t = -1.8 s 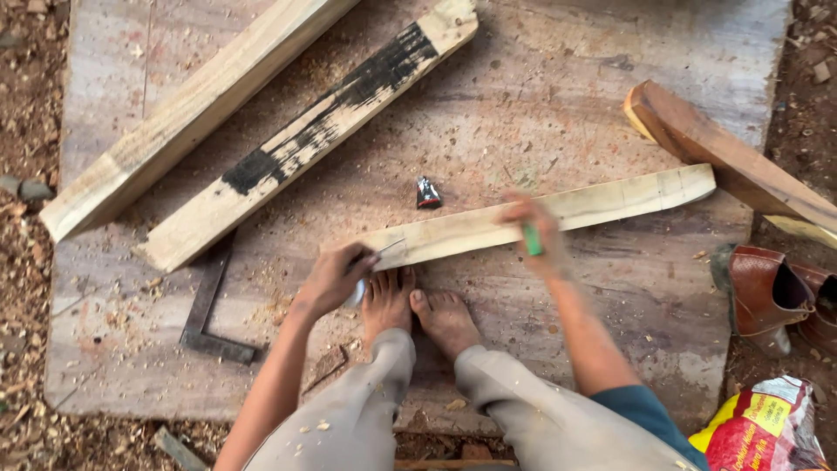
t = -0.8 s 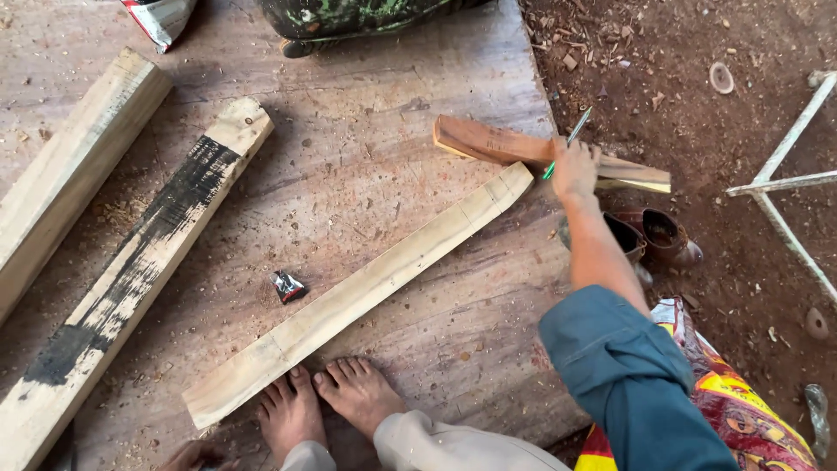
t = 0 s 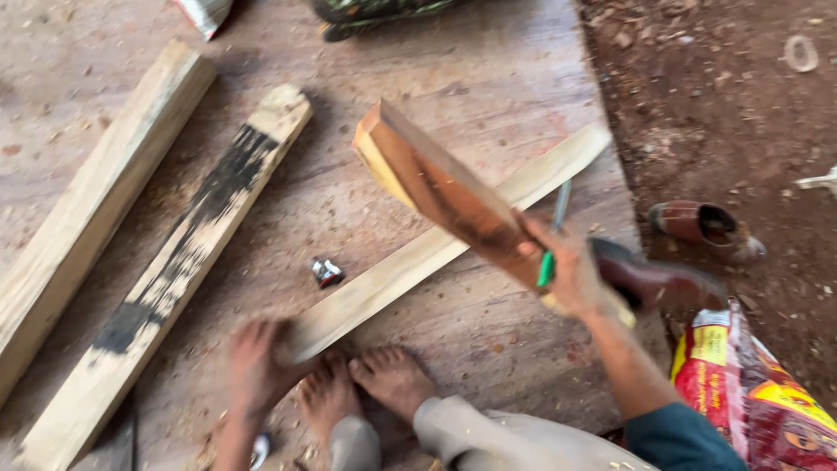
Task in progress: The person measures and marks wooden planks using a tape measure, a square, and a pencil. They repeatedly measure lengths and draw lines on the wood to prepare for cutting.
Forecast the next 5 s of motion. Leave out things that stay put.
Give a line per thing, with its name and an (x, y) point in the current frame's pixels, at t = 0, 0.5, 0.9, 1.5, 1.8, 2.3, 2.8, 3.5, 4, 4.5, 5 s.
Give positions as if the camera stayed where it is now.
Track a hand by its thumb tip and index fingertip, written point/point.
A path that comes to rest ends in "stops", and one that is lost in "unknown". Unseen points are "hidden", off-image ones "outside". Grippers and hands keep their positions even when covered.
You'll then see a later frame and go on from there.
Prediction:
long pale wooden plank: (445, 243) (484, 220) (422, 256) stops
reddish-brown wooden plank: (477, 216) (436, 273) (444, 275) (445, 275) (444, 271) (447, 270) (447, 269) (449, 272) (453, 275) (450, 272) (438, 269)
green pencil: (553, 238) (486, 281) (494, 278) (497, 279) (498, 277) (501, 276) (501, 275) (520, 260) (499, 254) (497, 250) (480, 291)
left hand: (315, 364)/(290, 327) (374, 347)/(350, 308) (415, 246)/(391, 238) (427, 241)/(412, 247) (430, 238)/(413, 244) (432, 237)/(412, 246) (433, 237)/(414, 247) (433, 237)/(413, 246) (429, 240)/(412, 250) (429, 240)/(413, 248) (427, 245)/(400, 243)
right hand: (520, 247)/(519, 211) (464, 279)/(469, 269) (470, 278)/(484, 276) (469, 277)/(486, 278) (471, 276)/(486, 276) (473, 275)/(488, 277) (474, 274)/(488, 276) (504, 257)/(503, 251) (476, 251)/(475, 247) (474, 251)/(472, 246) (450, 331)/(478, 272)

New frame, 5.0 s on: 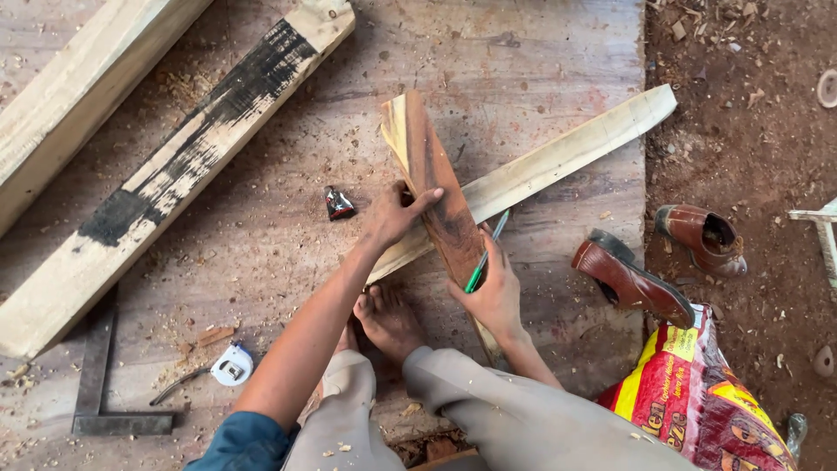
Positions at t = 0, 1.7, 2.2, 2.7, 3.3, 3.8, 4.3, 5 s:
long pale wooden plank: (517, 181) (517, 181) (517, 181) (517, 181) (452, 169) (446, 164) stops
reddish-brown wooden plank: (449, 222) (590, 251) stops
green pencil: (487, 253) (558, 240) (512, 237) (476, 227) (441, 166) (427, 197) (399, 203) (395, 200)
metal try square: (92, 390) hidden (138, 382) (330, 221) (345, 212) (359, 210) stops
left hand: (442, 197)/(410, 191) (361, 268)/(348, 267) (312, 323)/(303, 320) (267, 228)/(252, 218) (330, 214)/(300, 182) (334, 201)/(319, 181) (334, 201)/(319, 181) (335, 199)/(323, 174)
right hand: (448, 286)/(488, 233) (519, 241)/(558, 225) (477, 252)/(502, 223) (441, 247)/(464, 212) (421, 205)/(426, 157) (415, 201)/(408, 181) (390, 204)/(385, 187) (386, 202)/(380, 183)

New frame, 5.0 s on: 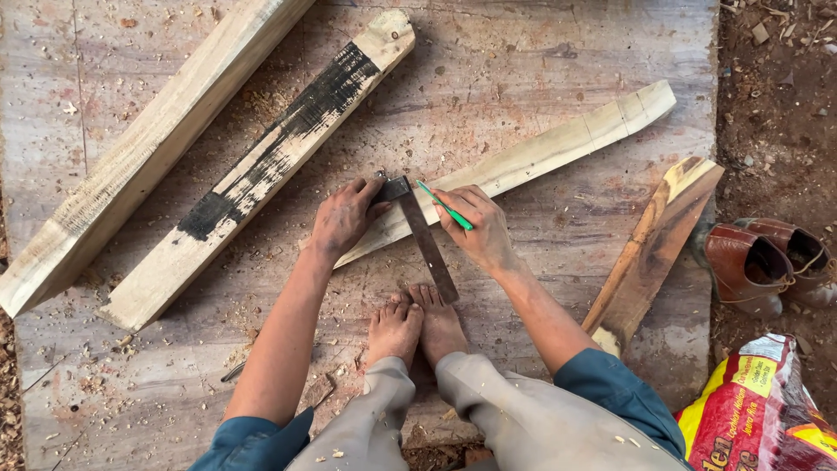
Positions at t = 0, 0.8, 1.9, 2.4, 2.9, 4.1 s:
long pale wooden plank: (497, 171) (497, 171) (497, 171) (497, 171) (489, 177) (470, 167)
green pencil: (446, 207) (447, 212) (473, 268) (520, 249) (596, 273) (576, 277)
metal try square: (412, 212) (412, 213) (411, 212) (468, 242) (550, 250) (542, 252)
left hand: (390, 204)/(380, 181) (392, 204)/(381, 181) (391, 204)/(378, 181) (445, 263)/(423, 211) (362, 267)/(345, 215) (363, 258)/(358, 269)
right hand: (437, 208)/(433, 190) (435, 215)/(442, 219) (460, 266)/(464, 263) (472, 269)/(501, 267) (544, 275)/(571, 285) (534, 279)/(558, 288)

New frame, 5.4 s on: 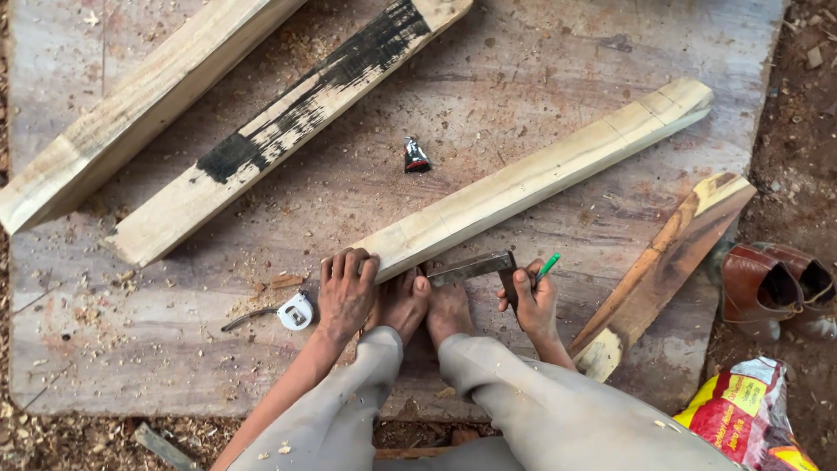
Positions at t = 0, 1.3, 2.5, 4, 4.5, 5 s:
long pale wooden plank: (530, 181) (512, 172) (519, 175) (532, 197) stops
green pencil: (544, 270) (492, 237) (482, 186) (517, 278) (471, 297) (465, 300)
metal try square: (497, 264) (436, 241) (391, 251) (415, 282) stops
left hand: (369, 279)/(374, 259) (368, 291)/(361, 242) (368, 254)/(364, 221) (385, 287)/(386, 246) stops
right hand: (520, 273)/(523, 282) (466, 255)/(484, 259) (488, 222)/(481, 180) (496, 276)/(495, 279) (452, 291)/(455, 285) (447, 295)/(451, 289)

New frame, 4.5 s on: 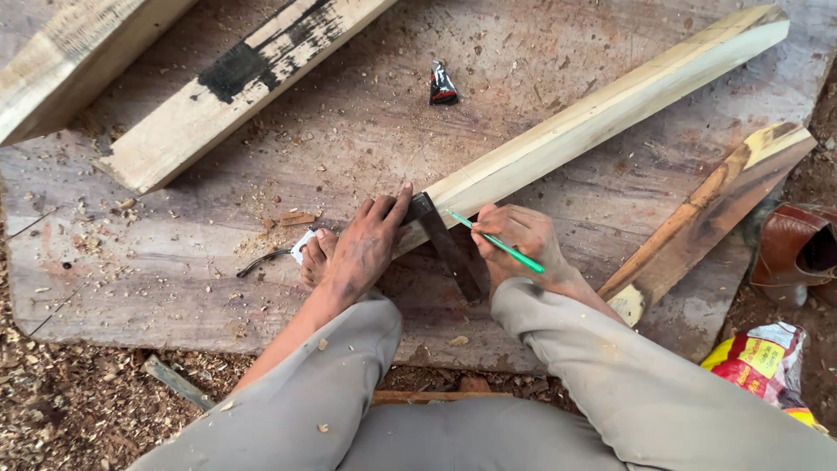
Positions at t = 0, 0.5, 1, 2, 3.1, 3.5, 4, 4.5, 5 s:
green pencil: (497, 242) (490, 244) (487, 243) (478, 251) (478, 240) (482, 234) (519, 246) (605, 230) (602, 246)
metal try square: (434, 228) (434, 220) (435, 217) (438, 219) (445, 224) (445, 230) (455, 241) (575, 254) (654, 234)
left hand: (402, 231)/(408, 186) (406, 232)/(410, 186) (404, 233)/(410, 186) (406, 234)/(411, 186) (405, 231)/(409, 184) (405, 231)/(408, 184) (411, 254)/(415, 214) (307, 230)/(300, 199) (296, 256)/(291, 216)
right hand: (476, 235)/(481, 228) (471, 239)/(476, 232) (468, 235)/(470, 227) (464, 245)/(462, 234) (461, 237)/(463, 224) (471, 238)/(468, 220) (496, 241)/(487, 220) (605, 214)/(571, 193) (483, 197)/(490, 189)

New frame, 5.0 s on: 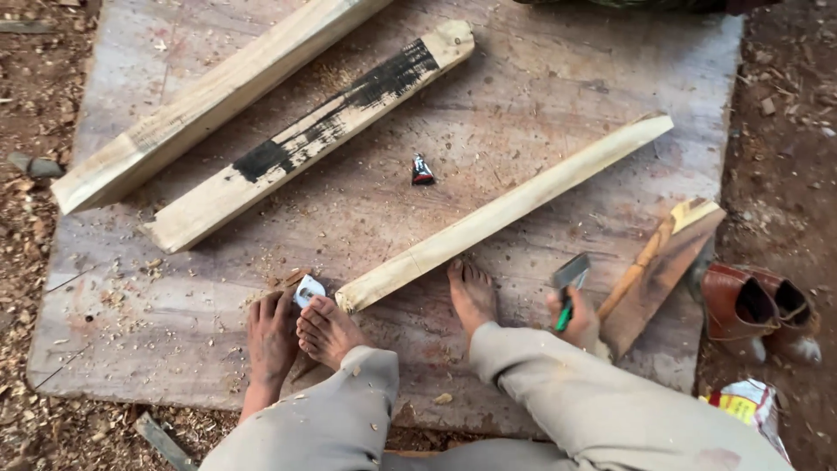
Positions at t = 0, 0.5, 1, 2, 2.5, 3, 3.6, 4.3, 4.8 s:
green pencil: (566, 307) (527, 265) (438, 265) (446, 231) (448, 231) (454, 230) (534, 228) hidden hidden
metal try square: (570, 272) (546, 275) stops
white tape measure: (309, 292) (308, 247) (410, 297) (382, 307) (385, 308) (385, 306) (389, 305) stops
left hand: (293, 321)/(292, 283) (310, 265)/(298, 228) (418, 300)/(400, 254) (397, 270)/(389, 263) (397, 268)/(394, 265) (398, 269)/(395, 265) (393, 271)/(393, 268) (386, 271)/(380, 269) (386, 270)/(381, 267)
right hand: (460, 266)/(467, 260) (463, 260)/(465, 247) (426, 279)/(418, 270) (433, 247)/(438, 235) (434, 247)/(438, 236) (436, 251)/(439, 230) (531, 232)/(503, 229) (505, 353)/(528, 402) (688, 468)/(659, 449)

